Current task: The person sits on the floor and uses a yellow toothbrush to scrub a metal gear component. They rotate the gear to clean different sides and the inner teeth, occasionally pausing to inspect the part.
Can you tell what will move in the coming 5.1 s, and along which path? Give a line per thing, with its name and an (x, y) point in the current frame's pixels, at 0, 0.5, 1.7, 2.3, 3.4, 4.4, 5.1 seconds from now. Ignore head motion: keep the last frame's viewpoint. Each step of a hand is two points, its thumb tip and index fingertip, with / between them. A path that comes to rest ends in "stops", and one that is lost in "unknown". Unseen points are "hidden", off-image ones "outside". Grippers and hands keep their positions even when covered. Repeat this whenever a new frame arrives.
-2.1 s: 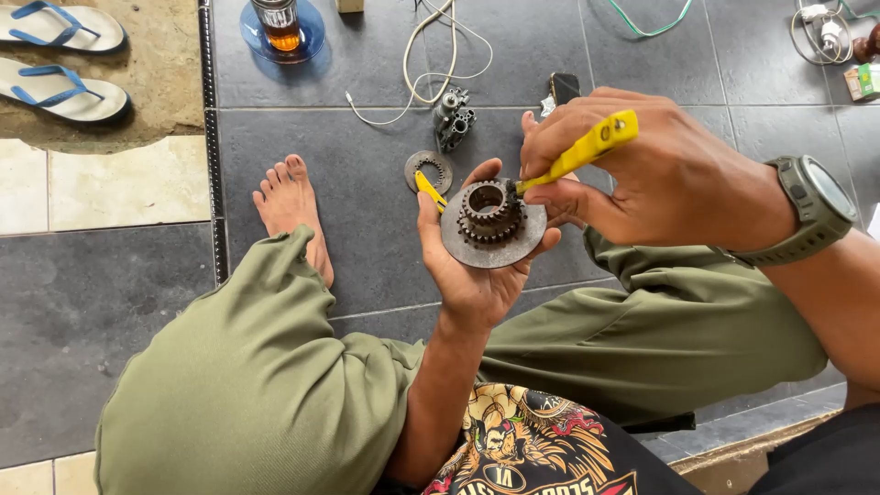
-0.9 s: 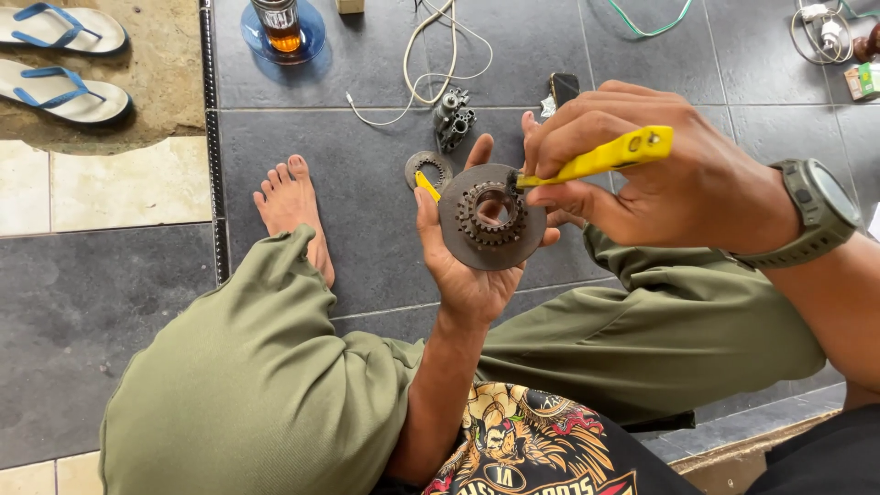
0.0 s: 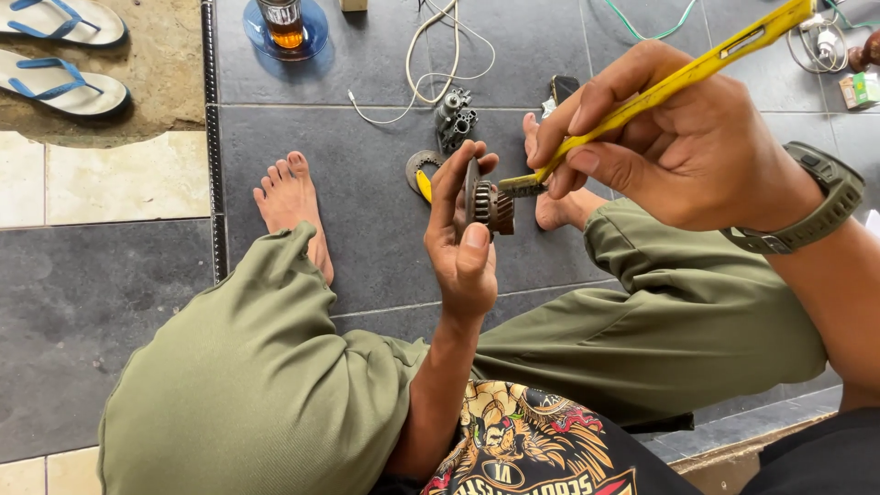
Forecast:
metal gear with disc flange: (484, 205) (481, 207) (489, 221) (498, 225) stops
yellow toothbrush: (646, 100) (621, 129) (603, 112) (604, 113) (608, 117) (612, 113) (605, 119)
left hand: (477, 225)/(468, 152) (488, 227)/(462, 156) (505, 239)/(468, 167) (510, 245)/(478, 170) (514, 249)/(480, 176) stops
right hand: (584, 157)/(591, 123) (562, 173)/(586, 152) (572, 161)/(595, 118) (563, 147)/(570, 117) (574, 150)/(576, 96) (578, 143)/(579, 89) (570, 154)/(571, 103)

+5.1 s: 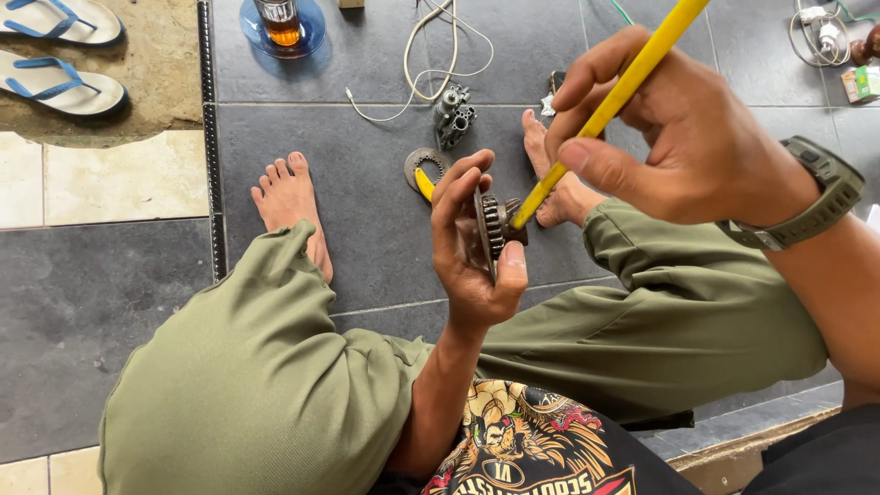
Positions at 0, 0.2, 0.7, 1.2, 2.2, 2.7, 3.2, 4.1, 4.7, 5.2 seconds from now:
metal gear with disc flange: (495, 228) (495, 227) (497, 225) (514, 223) (511, 227) (508, 205) (520, 218) stops
yellow toothbrush: (602, 115) (603, 114) (612, 110) (642, 91) (660, 108) (664, 95) (653, 114) (653, 107) (649, 123) (658, 99)
left hand: (513, 245)/(475, 176) (512, 244)/(474, 175) (513, 241)/(476, 172) (529, 241)/(491, 169) (529, 245)/(491, 183) (501, 220)/(488, 162) (530, 234)/(502, 183) (529, 232)/(500, 189) (528, 235)/(501, 188) (526, 233)/(492, 171)
right hand: (567, 152)/(569, 99) (570, 147)/(574, 94) (579, 134)/(581, 86) (610, 103)/(623, 61) (605, 133)/(630, 89) (616, 112)/(651, 68) (612, 140)/(623, 116) (608, 133)/(623, 94) (594, 168)/(605, 128) (617, 120)/(637, 75)

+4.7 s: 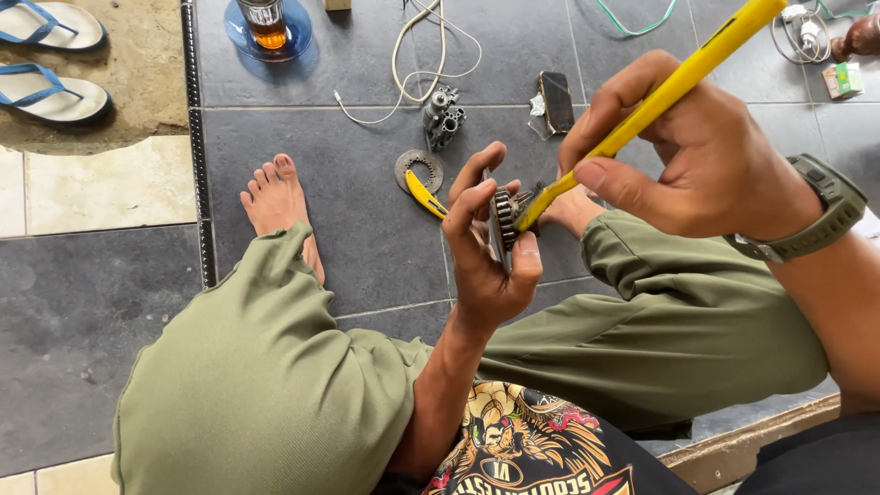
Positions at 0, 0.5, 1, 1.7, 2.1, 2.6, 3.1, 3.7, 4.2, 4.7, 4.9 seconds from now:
yellow toothbrush: (637, 121) (645, 97) (639, 114) (644, 110) (636, 118) (652, 96) (636, 122) (643, 118) (641, 106) (642, 122) (645, 102)
left hand: (520, 235)/(492, 189) (517, 233)/(482, 172) (516, 233)/(482, 174) (519, 234)/(485, 179) (521, 236)/(488, 183) (521, 235)/(487, 180) stops
right hand: (583, 166)/(593, 126) (605, 119)/(623, 73) (597, 147)/(609, 100) (601, 138)/(619, 86) (586, 159)/(585, 116) (601, 121)/(618, 68) (587, 164)/(581, 119) (594, 154)/(601, 105) (592, 136)/(594, 82) (589, 163)/(576, 136) (603, 123)/(600, 89)

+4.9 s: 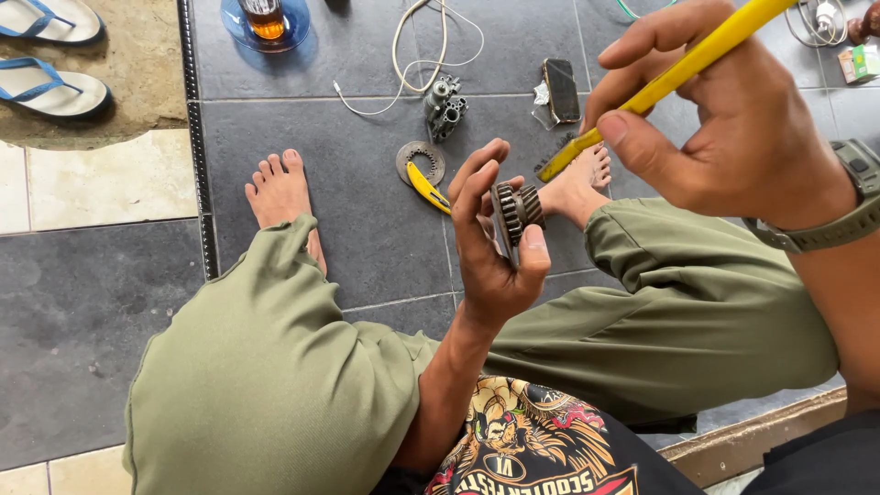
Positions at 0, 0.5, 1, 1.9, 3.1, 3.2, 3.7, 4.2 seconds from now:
yellow toothbrush: (655, 91) (648, 112) (648, 92) (658, 113) (634, 109) (643, 97) (646, 113) (637, 102)
left hand: (528, 229)/(494, 168) (524, 231)/(489, 169) (525, 231)/(487, 172) (528, 233)/(491, 173) (526, 230)/(490, 171) (522, 229)/(484, 170) (518, 237)/(480, 169) (479, 258)/(476, 166)
right hand: (610, 113)/(607, 78) (592, 158)/(574, 126) (602, 119)/(600, 69) (601, 155)/(597, 90) (589, 146)/(572, 123) (600, 123)/(601, 73) (588, 165)/(596, 109) (585, 142)/(594, 91)

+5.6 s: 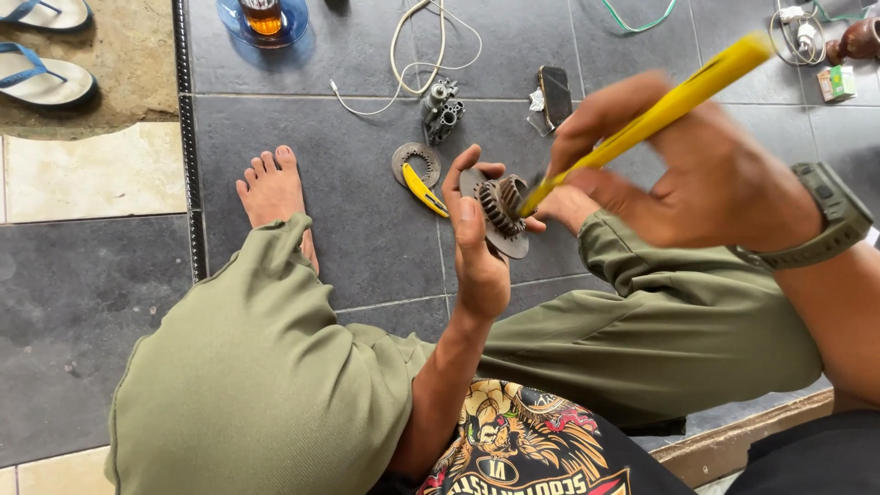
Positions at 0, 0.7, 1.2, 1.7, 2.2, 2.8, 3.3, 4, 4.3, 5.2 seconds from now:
metal gear with disc flange: (496, 210) (491, 222) (489, 221) (489, 218) (474, 210) (479, 208) (484, 208) (486, 215) stops
yellow toothbrush: (633, 133) (590, 148) (622, 108) (624, 126) (581, 170) (559, 154) (555, 177) (544, 208) (540, 216) (541, 224)
left hand: (470, 203)/(475, 154) (459, 194)/(479, 182) (458, 193)/(471, 185) (459, 194)/(468, 183) (427, 194)/(452, 184) (440, 195)/(451, 189) (443, 198)/(452, 187) (448, 200)/(457, 188) stops
right hand: (573, 177)/(580, 124) (548, 203)/(531, 155) (567, 153)/(571, 115) (568, 174)/(573, 133) (633, 238)/(545, 149) (583, 178)/(569, 147) (551, 189)/(532, 170) (542, 212)/(534, 205) (541, 219)/(533, 208) (545, 228)/(547, 226)

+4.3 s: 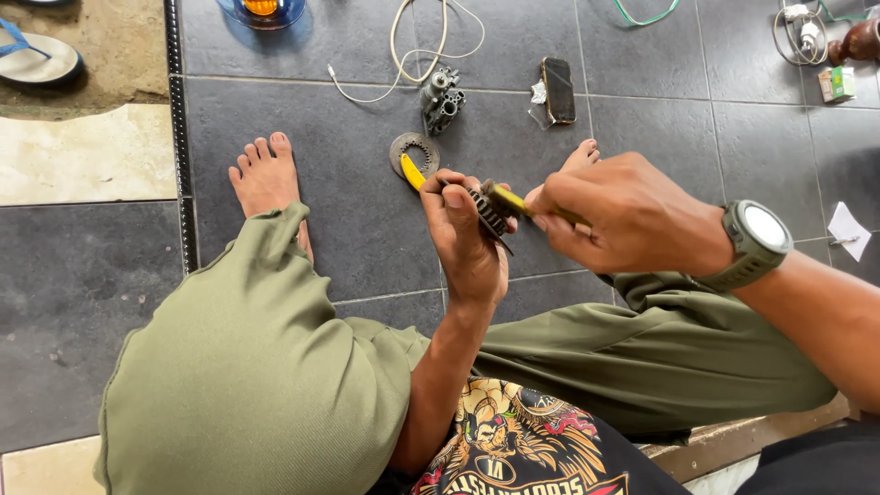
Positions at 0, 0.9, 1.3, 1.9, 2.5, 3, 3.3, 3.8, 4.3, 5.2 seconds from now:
metal gear with disc flange: (490, 212) (490, 210) (496, 208) (511, 211) (534, 214) (528, 211) (519, 210) (508, 204) stops
yellow toothbrush: (547, 212) (548, 220) (564, 197) (566, 216) (600, 225) (590, 217) (578, 218) (593, 186) (580, 215) (588, 196)
left hand: (448, 196)/(463, 182) (448, 196)/(465, 179) (457, 196)/(472, 179) (477, 202)/(490, 175) (507, 202)/(516, 174) (500, 203)/(511, 174) (489, 203)/(505, 172) (477, 203)/(491, 169) (483, 205)/(492, 170) (501, 225)/(474, 195)
right hand: (548, 216)/(540, 204) (552, 225)/(555, 222) (558, 211)/(554, 202) (552, 227)/(565, 211) (588, 235)/(594, 217) (581, 226)/(585, 209) (578, 223)/(573, 206) (580, 190)/(597, 182) (571, 221)/(577, 211) (571, 195)/(590, 197)

